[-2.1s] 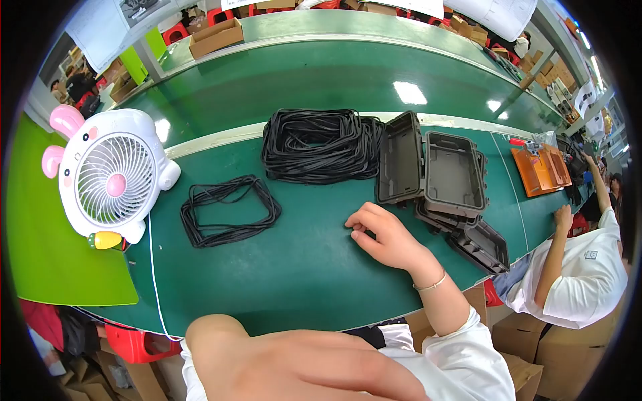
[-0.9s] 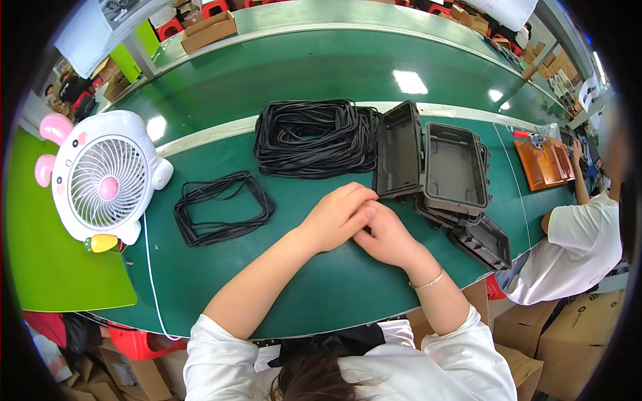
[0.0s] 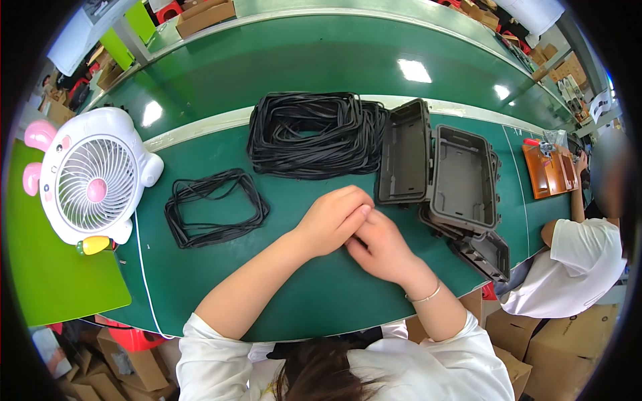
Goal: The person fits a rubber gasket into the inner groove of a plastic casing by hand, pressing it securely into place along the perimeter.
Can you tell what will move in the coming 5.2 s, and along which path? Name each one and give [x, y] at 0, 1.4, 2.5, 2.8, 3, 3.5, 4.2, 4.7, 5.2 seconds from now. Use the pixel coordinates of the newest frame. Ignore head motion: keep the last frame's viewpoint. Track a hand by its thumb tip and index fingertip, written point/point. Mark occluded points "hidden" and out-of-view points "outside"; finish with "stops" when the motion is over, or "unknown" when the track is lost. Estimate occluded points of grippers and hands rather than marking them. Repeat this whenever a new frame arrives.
right hand: [350, 239]/[344, 229] [355, 225]/[354, 221] stops

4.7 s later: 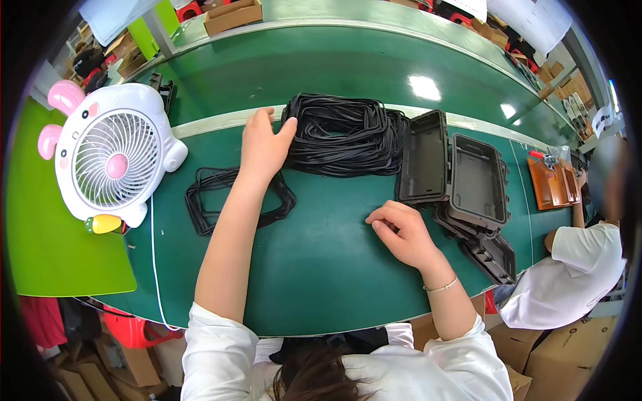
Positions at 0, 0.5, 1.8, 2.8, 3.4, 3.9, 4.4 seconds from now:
dark grey plastic casing: [164, 92] [164, 92] [164, 92] [164, 92] [167, 75] [219, 49] [317, 263]
left hand: [290, 119]/[273, 111] [296, 127]/[282, 127] [296, 126]/[281, 127] [293, 123]/[274, 113] [192, 76]/[166, 76] [190, 51]/[192, 40] [295, 307]/[317, 289]
right hand: [376, 225]/[372, 222] [375, 223]/[372, 220] [376, 225]/[372, 221] [377, 227]/[372, 223] [374, 237]/[372, 228] [398, 227]/[393, 223] [339, 308]/[326, 273]

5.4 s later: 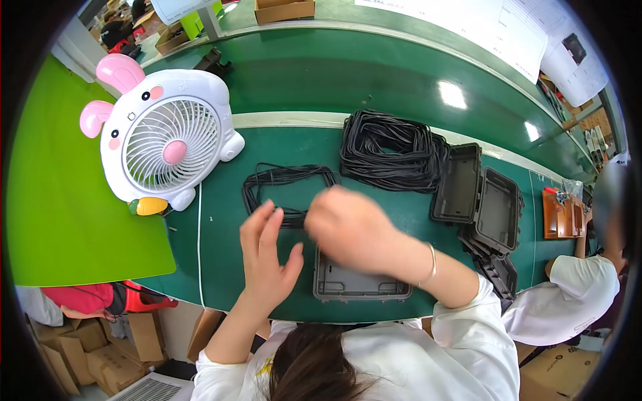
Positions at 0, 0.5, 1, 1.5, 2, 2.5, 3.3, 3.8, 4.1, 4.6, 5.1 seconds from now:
dark grey plastic casing: [361, 275] [361, 275] [361, 275] [361, 271] [360, 272] [361, 271] [361, 271] [362, 269] [362, 268] [364, 262] [365, 260]
black rubber gasket loop: hidden [365, 289] [363, 267] [362, 268] [360, 269] [361, 270] [362, 270] [362, 267] [363, 267] [365, 262] [365, 259]
left hand: [291, 240]/[288, 217] [317, 296]/[310, 301] [305, 287]/[303, 290] [315, 287]/[300, 297] [315, 291]/[309, 300] [316, 293]/[313, 300] [317, 295]/[308, 300] [315, 291]/[306, 298] [315, 289]/[306, 297] [316, 281]/[309, 290] [314, 280]/[303, 289]
right hand: [322, 238]/[320, 229] [428, 255]/[429, 259] [413, 248]/[417, 246] [411, 244]/[407, 242] [409, 245]/[398, 242] [410, 241]/[400, 236] [411, 243]/[401, 237] [412, 242]/[402, 236] [412, 240]/[402, 235] stops

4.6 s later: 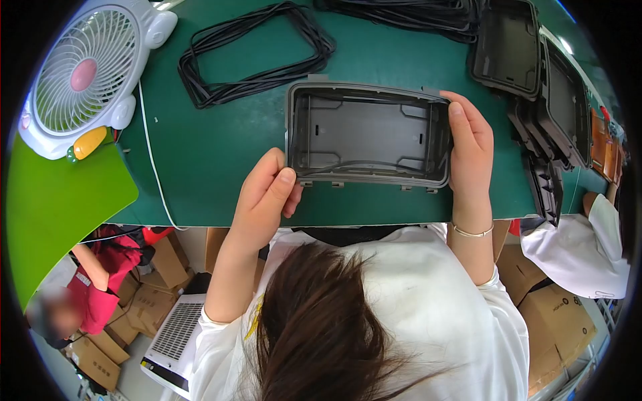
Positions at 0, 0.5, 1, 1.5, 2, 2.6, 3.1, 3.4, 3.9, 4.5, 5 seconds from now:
dark grey plastic casing: [368, 134] [369, 131] [378, 146] [375, 148] [374, 154] [376, 154] [379, 157] [382, 160] [381, 160] [375, 158] [375, 160]
black rubber gasket loop: [368, 134] [369, 130] [381, 144] [377, 148] [376, 154] [377, 154] [381, 157] [384, 161] [382, 160] [375, 159] [375, 161]
left hand: [290, 170]/[283, 185] [290, 169]/[274, 186] [308, 150]/[303, 105] [285, 143]/[285, 129] [293, 143]/[284, 140] [296, 144]/[286, 143] [295, 150]/[286, 150] [301, 152]/[289, 156] [299, 150]/[287, 154] [281, 149]/[282, 146] [290, 148]/[284, 156]
right hand: [452, 102]/[434, 94] [453, 103]/[434, 95] [437, 147]/[455, 117] [456, 162]/[465, 144] [459, 168]/[468, 172] [455, 165]/[450, 149] [457, 172]/[464, 180] [460, 176]/[467, 185] [456, 169]/[457, 171] [455, 108]/[450, 99] [448, 109]/[444, 107]

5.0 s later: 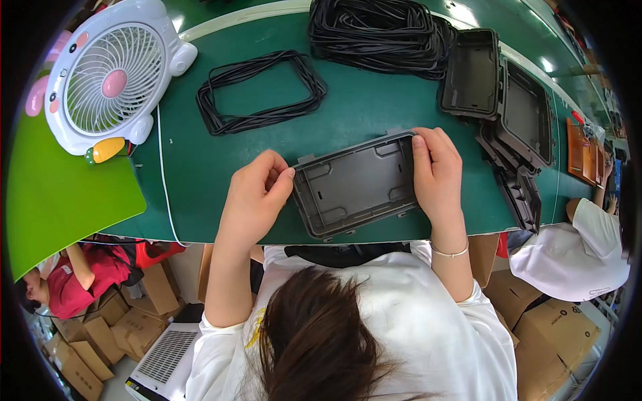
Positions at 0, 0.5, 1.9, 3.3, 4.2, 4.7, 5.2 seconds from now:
dark grey plastic casing: [357, 183] [357, 184] [378, 198] [379, 177] [380, 150] stops
black rubber gasket loop: [357, 183] [357, 184] [378, 198] [379, 177] [380, 150] stops
left hand: [287, 173]/[282, 180] [291, 177]/[286, 201] [340, 139]/[335, 160] [352, 172]/[333, 197] [353, 188]/[334, 208] [355, 201]/[342, 212] [370, 215]/[351, 165]
right hand: [416, 137]/[414, 136] [418, 137]/[415, 137] [415, 142]/[403, 136] [424, 161]/[412, 153] [426, 180]/[417, 189] [421, 190]/[415, 176] [408, 196]/[422, 158]

